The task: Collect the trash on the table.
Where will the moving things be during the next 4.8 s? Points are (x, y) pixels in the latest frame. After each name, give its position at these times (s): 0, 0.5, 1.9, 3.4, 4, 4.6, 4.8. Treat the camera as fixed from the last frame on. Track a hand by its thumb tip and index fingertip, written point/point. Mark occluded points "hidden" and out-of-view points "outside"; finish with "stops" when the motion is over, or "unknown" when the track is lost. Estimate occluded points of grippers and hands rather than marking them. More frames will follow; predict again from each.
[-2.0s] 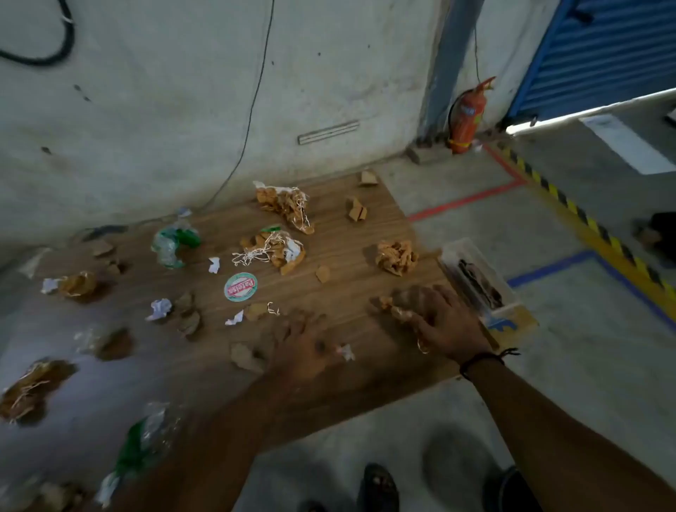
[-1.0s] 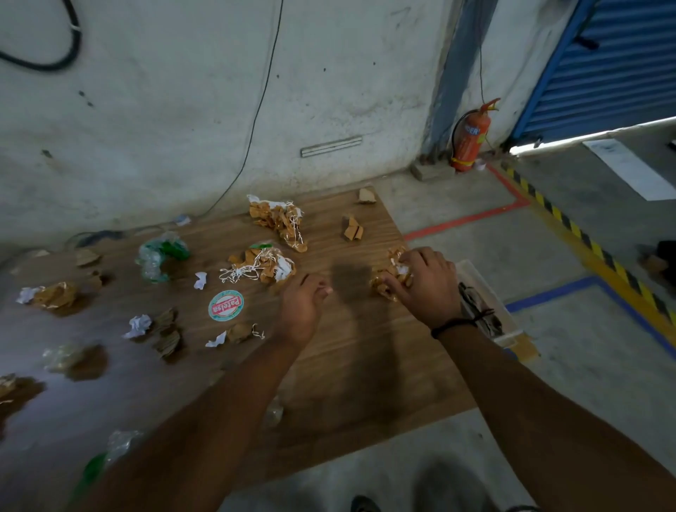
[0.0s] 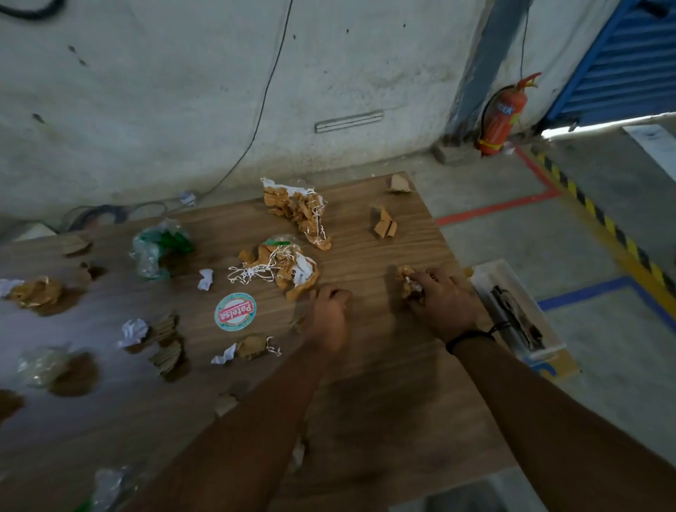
brown paper scrap with string: (409, 282) (290, 288) (267, 331) stops
brown paper wad with string and green bit: (278, 265) (278, 265) (278, 265) (253, 226) (320, 202) (314, 205) (287, 202)
long brown and white paper wad: (299, 209) (299, 209) (299, 209) (299, 209) (304, 220) (310, 242) (287, 244)
folded cardboard scrap: (384, 223) (384, 223) (384, 223) (363, 183) (390, 194) (358, 197) (315, 178)
left hand: (337, 310)/(350, 297) (245, 307)/(252, 294) (176, 303)/(174, 279) (262, 230)/(240, 216) (337, 210)/(317, 195) (308, 221)/(307, 192) (287, 217)/(279, 188)
right hand: (410, 300)/(413, 275) (271, 312)/(270, 275) (228, 307)/(216, 258) (365, 187)/(354, 169) (388, 195)/(391, 177) (367, 207)/(354, 202) (331, 191)/(313, 182)

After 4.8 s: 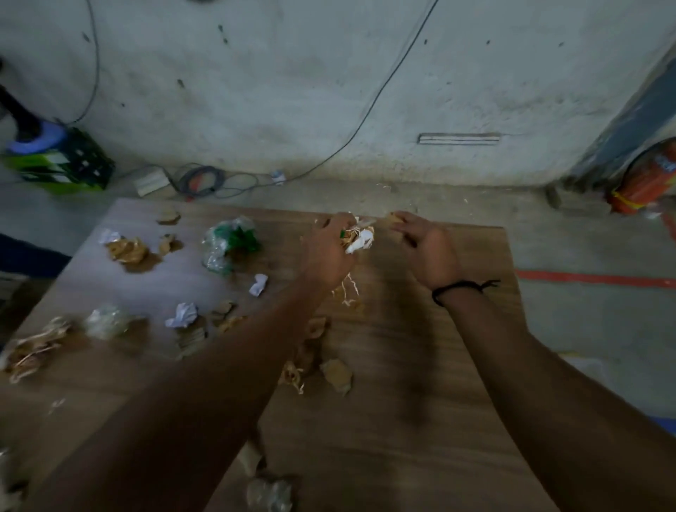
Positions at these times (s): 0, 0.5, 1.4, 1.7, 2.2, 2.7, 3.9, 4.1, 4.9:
brown paper wad with string and green bit: (357, 239) (216, 293) (236, 364) (227, 380) (214, 390) (214, 390) hidden hidden hidden
long brown and white paper wad: (344, 280) (215, 305) (219, 326) (211, 324) (211, 336) stops
folded cardboard scrap: (395, 221) (366, 261) (310, 337) (310, 337) hidden hidden hidden hidden hidden
crumpled green and clear plastic: (229, 244) (229, 244) (229, 244) (229, 244) (229, 244) (215, 243) (302, 288) (319, 343) hidden
clear plastic ball: (108, 322) (108, 322) (108, 322) (108, 322) (108, 322) hidden (215, 337) (265, 372) (279, 427)
left hand: (352, 254)/(353, 222) (226, 309)/(198, 272) (242, 404)/(229, 329) (200, 368)/(211, 323) (170, 338)/(186, 306) (115, 281)/(110, 258) (234, 342)/(230, 297) (282, 383)/(277, 334) (188, 348)/(203, 326)
right hand: (407, 239)/(391, 224) (253, 288)/(233, 272) (249, 368)/(251, 329) (253, 343)/(250, 313) (237, 316)/(235, 295) (166, 255)/(189, 222) (292, 321)/(284, 291) (318, 388)/(308, 351) (215, 344)/(242, 304)

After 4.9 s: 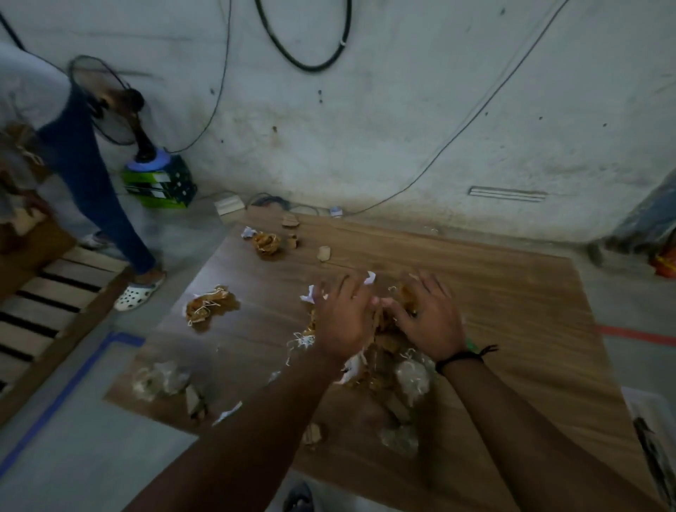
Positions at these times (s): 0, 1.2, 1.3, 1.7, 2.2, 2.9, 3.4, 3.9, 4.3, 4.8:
round brown paper wad: (266, 243) (283, 243) (285, 243) (340, 256) hidden hidden hidden hidden hidden hidden
corrugated cardboard scrap: (290, 221) (290, 221) (290, 221) (290, 221) (290, 221) (290, 221) (290, 221) (290, 222) (295, 225) (342, 238)
small bent cardboard scrap: (293, 242) (293, 242) (293, 242) (293, 242) (293, 242) (293, 242) (293, 242) (294, 241) (288, 241) (314, 242)
left hand: (371, 296)/(371, 287) (294, 248)/(283, 239) (295, 247)/(286, 239) (360, 260)/(341, 253) (405, 325)/(395, 309) (372, 298)/(368, 258) (315, 242)/(319, 240) (300, 245)/(298, 241) (291, 245)/(292, 248) (315, 252)/(316, 248)
right hand: (389, 296)/(398, 275) (324, 255)/(313, 237) (325, 256)/(313, 239) (379, 268)/(369, 242) (429, 327)/(410, 301) (369, 267)/(366, 259) (337, 237)/(339, 226) (297, 225)/(286, 211) (299, 226)/(291, 223) (349, 240)/(348, 233)

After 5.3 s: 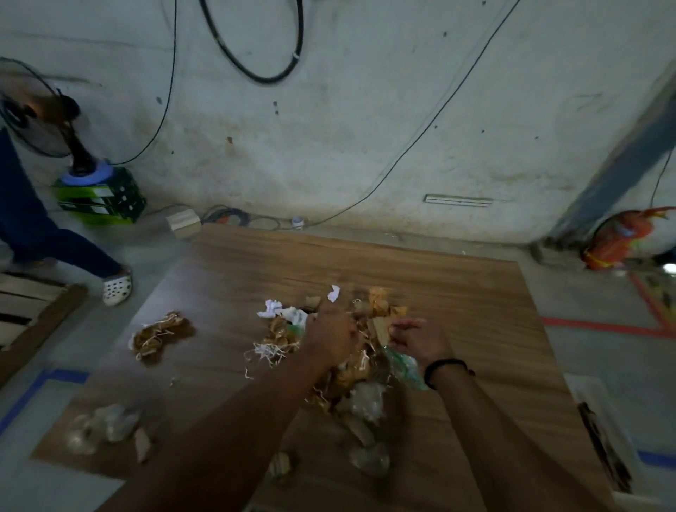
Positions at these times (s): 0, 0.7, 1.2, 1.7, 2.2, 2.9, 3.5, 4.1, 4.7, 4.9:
brown paper wad wrapped in string: (157, 335) (157, 335) (153, 335) (167, 338) (327, 307) (370, 339) hidden hidden hidden hidden
crumpled clear plastic wrap: (103, 426) (103, 426) (120, 429) (114, 409) (279, 325) (316, 341) (342, 352) stops
green plastic wrapper with white knot: (221, 443) (221, 443) (221, 443) (221, 443) (221, 443) (221, 443) (212, 448) (202, 453) (200, 455) (215, 434)
curled cardboard scrap: (142, 444) (142, 444) (142, 444) (142, 444) (142, 444) (142, 444) (142, 444) (165, 458) hidden hidden
left hand: (357, 334)/(350, 338) (201, 326)/(199, 313) (134, 410)/(119, 398) (122, 393)/(114, 405) (294, 325)/(286, 317) (369, 345)/(352, 319) (318, 327)/(314, 306) (171, 441)/(165, 414) (172, 458)/(179, 423) (189, 436)/(195, 410)
right hand: (392, 338)/(390, 331) (270, 308)/(273, 299) (137, 345)/(150, 314) (145, 346)/(149, 340) (314, 319)/(316, 298) (375, 349)/(373, 326) (327, 326)/(335, 289) (162, 482)/(190, 422) (180, 478)/(184, 456) (212, 444)/(204, 426)

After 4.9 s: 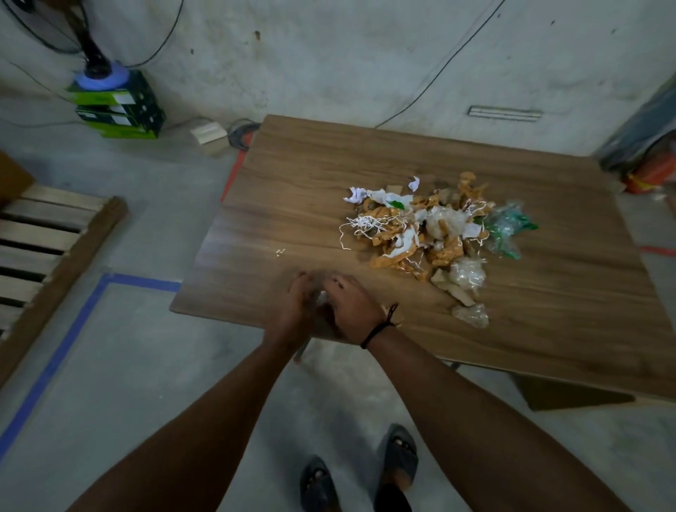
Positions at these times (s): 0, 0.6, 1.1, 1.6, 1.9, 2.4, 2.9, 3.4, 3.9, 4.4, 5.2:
crumpled green and clear plastic: (507, 229) (507, 229) (507, 229) (507, 229) (507, 229) (507, 229) (507, 229) (507, 229) (507, 229) (507, 229) (482, 215)
clear plastic ball: (467, 273) (467, 273) (467, 273) (467, 273) (467, 273) (471, 282) (476, 278) (508, 185) (471, 204) (489, 196) hidden
green plastic wrapper with white knot: (321, 300) (478, 194) hidden hidden hidden (504, 245) (504, 245) (504, 245) (504, 245) (504, 245) hidden
ribbed cardboard scrap: (390, 316) (390, 316) (390, 316) (390, 316) (390, 316) (394, 309) (398, 302) hidden hidden hidden hidden
left hand: (316, 290)/(312, 272) (426, 204)/(437, 179) (451, 205)/(447, 202) (457, 199)/(456, 175) (462, 199)/(449, 189) (398, 327)/(397, 306) (413, 309)/(411, 299) (447, 206)/(446, 195) (439, 216)/(440, 211) (474, 178)/(469, 179) (489, 178)/(470, 181)
right hand: (333, 299)/(321, 286) (477, 194)/(482, 179) (462, 211)/(454, 210) (488, 195)/(473, 185) (501, 205)/(489, 187) (449, 315)/(466, 274) (476, 295)/(471, 273) (502, 208)/(496, 184) (465, 224)/(452, 208) (547, 188)/(530, 181) (493, 200)/(502, 193)

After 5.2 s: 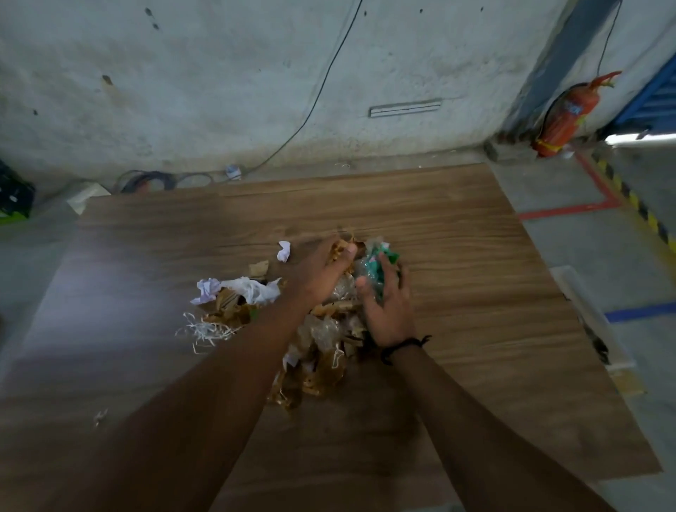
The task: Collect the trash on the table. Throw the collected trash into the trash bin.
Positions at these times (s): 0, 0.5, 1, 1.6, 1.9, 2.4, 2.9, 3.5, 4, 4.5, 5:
bunch of paper and plastic trash: (351, 283) (340, 271) (346, 245) (368, 233) (366, 244) (393, 207) (437, 232) outside outside outside outside
left hand: (354, 244)/(343, 239) (344, 241)/(344, 240) (349, 222)/(339, 206) (374, 211)/(365, 191) (378, 226)/(362, 205) (410, 174)/(386, 149) (462, 196)/(436, 168) outside outside outside outside
right hand: (360, 279)/(379, 252) (347, 261)/(354, 247) (355, 232)/(360, 212) (377, 217)/(383, 194) (375, 230)/(378, 210) (404, 182)/(408, 158) (454, 205)/(459, 175) outside outside outside outside

